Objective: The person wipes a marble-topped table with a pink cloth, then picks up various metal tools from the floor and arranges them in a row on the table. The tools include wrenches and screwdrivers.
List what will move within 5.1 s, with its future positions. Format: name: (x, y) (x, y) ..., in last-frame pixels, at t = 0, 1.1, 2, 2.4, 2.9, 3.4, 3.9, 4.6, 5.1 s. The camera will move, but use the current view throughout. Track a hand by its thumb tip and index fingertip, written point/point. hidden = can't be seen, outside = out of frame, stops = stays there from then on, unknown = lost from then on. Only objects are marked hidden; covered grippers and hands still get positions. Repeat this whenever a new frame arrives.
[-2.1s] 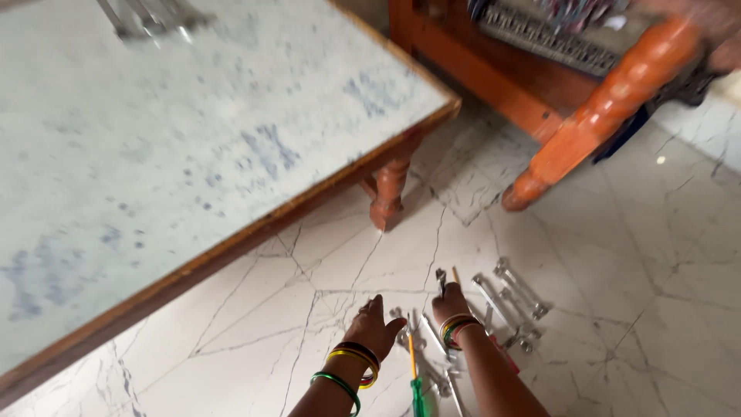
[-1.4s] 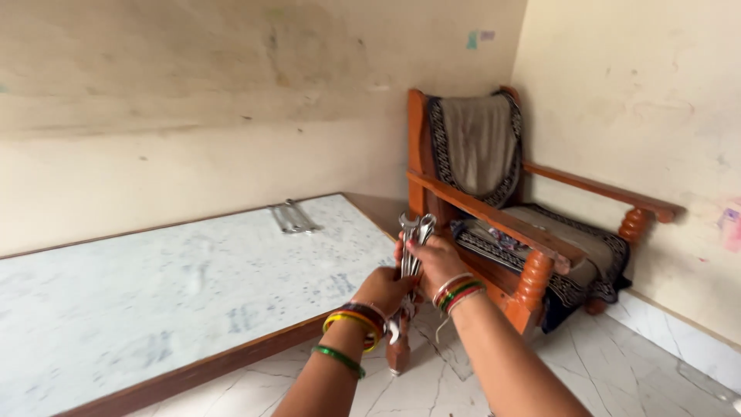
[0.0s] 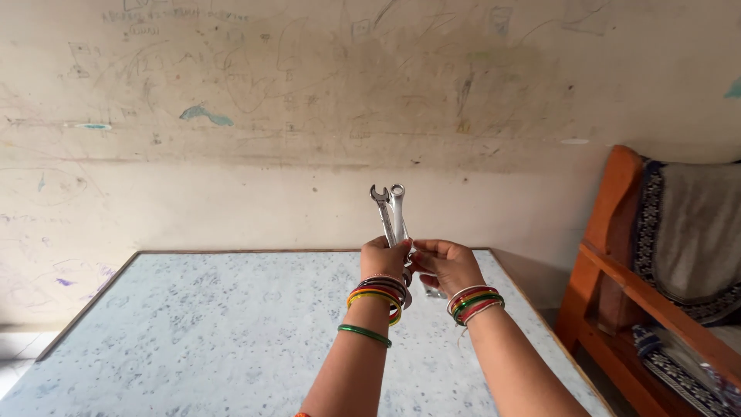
short open-ended steel wrench: hidden (398, 271) (324, 261) (324, 261) (324, 261) (324, 261) (324, 261) (323, 258) (316, 263)
medium steel combination wrench: (398, 226) (360, 262) (319, 261) (386, 261) (406, 265) (400, 262) stops
medium wide-jawed steel wrench: (386, 224) (350, 249) (307, 253) (368, 251) (378, 258) (376, 249) (342, 261) (330, 256) (328, 255)
left hand: (409, 239)/(407, 249) (365, 276)/(366, 276) (323, 275)/(323, 276) (385, 270)/(385, 272) (384, 280)/(386, 282) (384, 274)/(385, 274) (336, 274)/(333, 267) (327, 286)/(324, 271) (326, 290)/(311, 271)
right hand: (416, 251)/(413, 248) (407, 285)/(403, 286) (333, 275)/(335, 284) (392, 275)/(391, 279) (413, 278)/(413, 280) (388, 269)/(388, 274) (346, 276)/(348, 281) (338, 274)/(338, 275) (335, 278)/(339, 271)

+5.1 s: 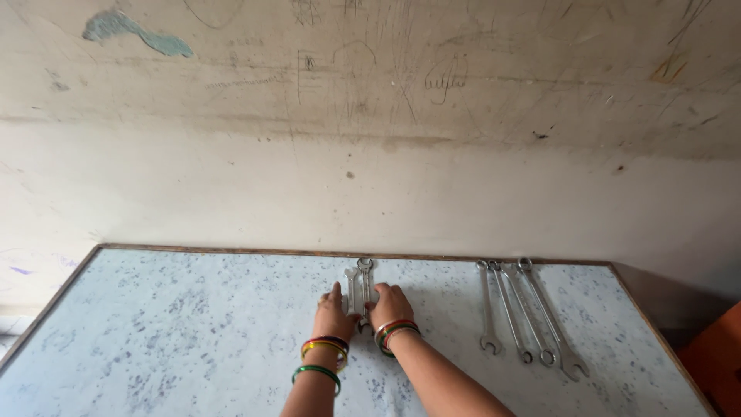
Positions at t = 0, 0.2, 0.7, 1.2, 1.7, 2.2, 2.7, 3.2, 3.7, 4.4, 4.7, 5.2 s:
medium wide-jawed steel wrench: (366, 294) (359, 311) stops
left hand: (359, 320)/(336, 285) (375, 347)/(336, 293) (379, 380)/(335, 307) outside/(435, 350) unknown
right hand: (374, 305)/(379, 290) (390, 319)/(387, 305) (391, 374)/(402, 339) outside/(556, 370) unknown

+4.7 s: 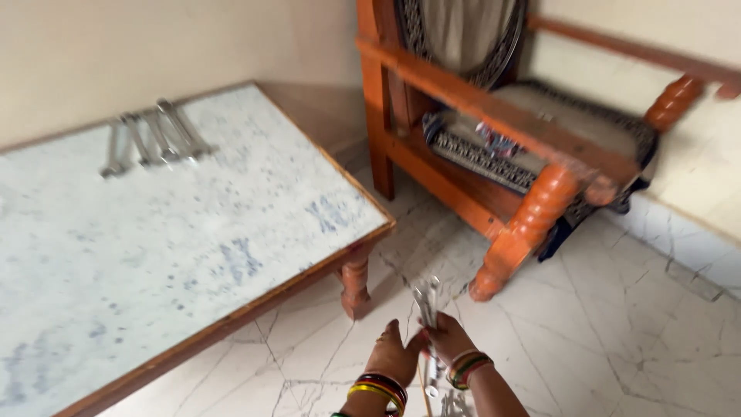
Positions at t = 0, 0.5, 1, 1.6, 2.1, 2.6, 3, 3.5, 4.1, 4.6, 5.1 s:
slim steel ring spanner: (431, 319) (346, 310) hidden hidden hidden outside outside outside (41, 158) (115, 176) (109, 168)
small steel combination wrench: hidden hidden hidden hidden hidden outside outside outside (17, 185) (86, 227) (83, 224)
small steel combination wrench: hidden hidden hidden hidden hidden outside outside outside (3, 176) (81, 224) (76, 220)
left hand: (423, 331)/(393, 320) (312, 308)/(320, 279) unknown
right hand: (424, 328)/(417, 325) (344, 284)/(322, 275) unknown

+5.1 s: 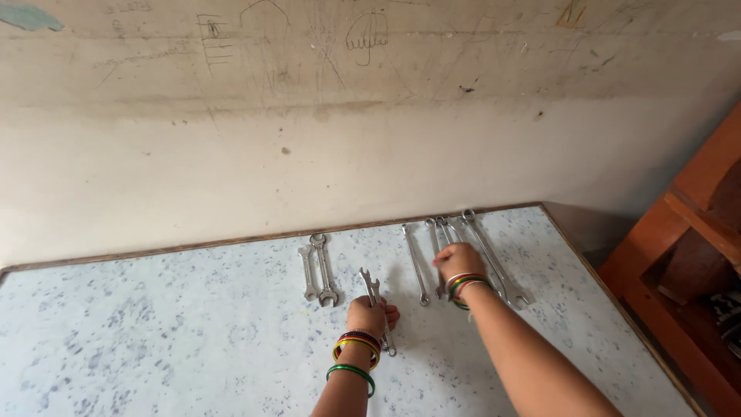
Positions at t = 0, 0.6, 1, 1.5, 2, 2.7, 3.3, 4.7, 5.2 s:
medium steel combination wrench: (437, 243) (442, 251) (438, 250) (439, 265) (439, 265) (439, 265) (439, 265) (450, 252) (469, 264)
long steel combination wrench: (478, 258) (478, 258) (478, 258) (478, 258) (472, 253) (348, 280) (346, 289) stops
small steel combination wrench: (380, 310) (374, 311) (376, 313) (378, 312) (375, 317) (263, 340) (315, 313) (436, 288) (426, 288)
small steel combination wrench: (374, 303) (378, 304) (378, 303) (376, 303) (371, 301) (293, 300) (326, 281) (410, 292) (406, 291)
left hand: (380, 301)/(387, 303) (384, 301)/(390, 303) (383, 302)/(390, 304) (383, 302)/(389, 304) (379, 303)/(386, 303) (302, 306)/(309, 300) (335, 289)/(343, 284) (415, 292)/(419, 292) (414, 289)/(419, 290)
right hand: (436, 263)/(439, 263) (448, 286)/(449, 268) (441, 282)/(442, 266) (430, 272)/(433, 260) (472, 269)/(477, 265) (349, 298)/(356, 291) (362, 282)/(365, 282) (445, 272)/(451, 265) (433, 270)/(441, 264)

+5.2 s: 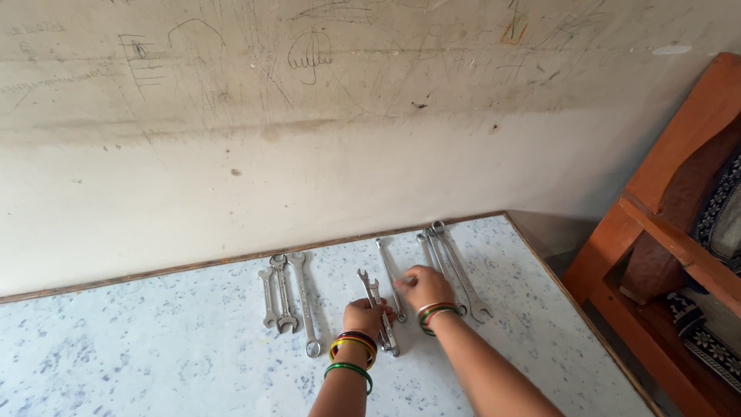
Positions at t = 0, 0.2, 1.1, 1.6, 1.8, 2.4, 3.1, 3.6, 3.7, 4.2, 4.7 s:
short open-ended steel wrench: (267, 298) (267, 298) (267, 298) (267, 298) (267, 298) (267, 298) (267, 287) (283, 282) (272, 278) (220, 297) (194, 312)
slim steel ring spanner: (390, 279) (396, 273) (420, 288) stops
small steel combination wrench: (380, 312) (382, 314) (279, 316) (243, 323) (244, 325) (242, 316) stops
small steel combination wrench: (374, 306) (375, 307) (264, 299) (213, 322) (222, 311) (232, 315) (226, 301) (229, 293) (221, 307) stops
left hand: (381, 304)/(387, 304) (382, 305)/(387, 305) (284, 295)/(284, 293) (219, 328)/(223, 320) (231, 318)/(233, 313) (238, 309)/(231, 313) (248, 323)/(244, 316) (256, 304)/(240, 300) (241, 309)/(236, 303) (200, 332)/(200, 317) (215, 336)/(197, 318)
right hand: (399, 283)/(408, 276) (398, 290)/(404, 280) (291, 312)/(297, 313) (253, 319)/(263, 317) (255, 316)/(266, 313) (293, 288)/(293, 281) (269, 308)/(284, 297) (287, 280)/(292, 283) (278, 278)/(282, 283) (232, 294)/(236, 298) (217, 321)/(223, 316)

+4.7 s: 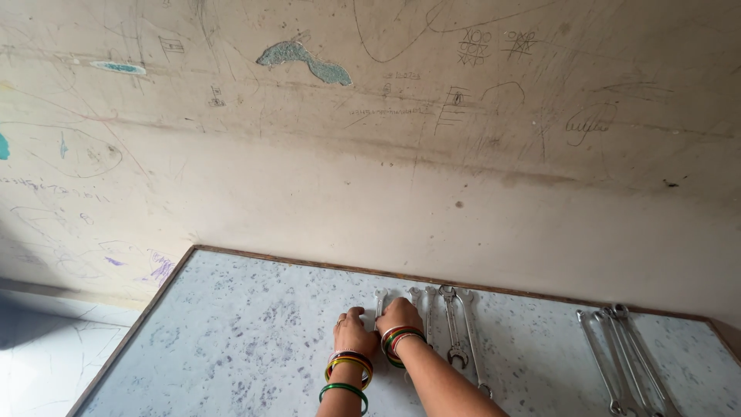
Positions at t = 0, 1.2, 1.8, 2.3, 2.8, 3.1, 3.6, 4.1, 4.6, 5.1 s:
short open-ended steel wrench: (380, 306) (374, 345) (374, 345) (374, 345) hidden hidden hidden hidden hidden hidden
left hand: (374, 332)/(361, 311) (458, 380)/(426, 325) outside unknown
right hand: (381, 320)/(385, 318) outside outside unknown

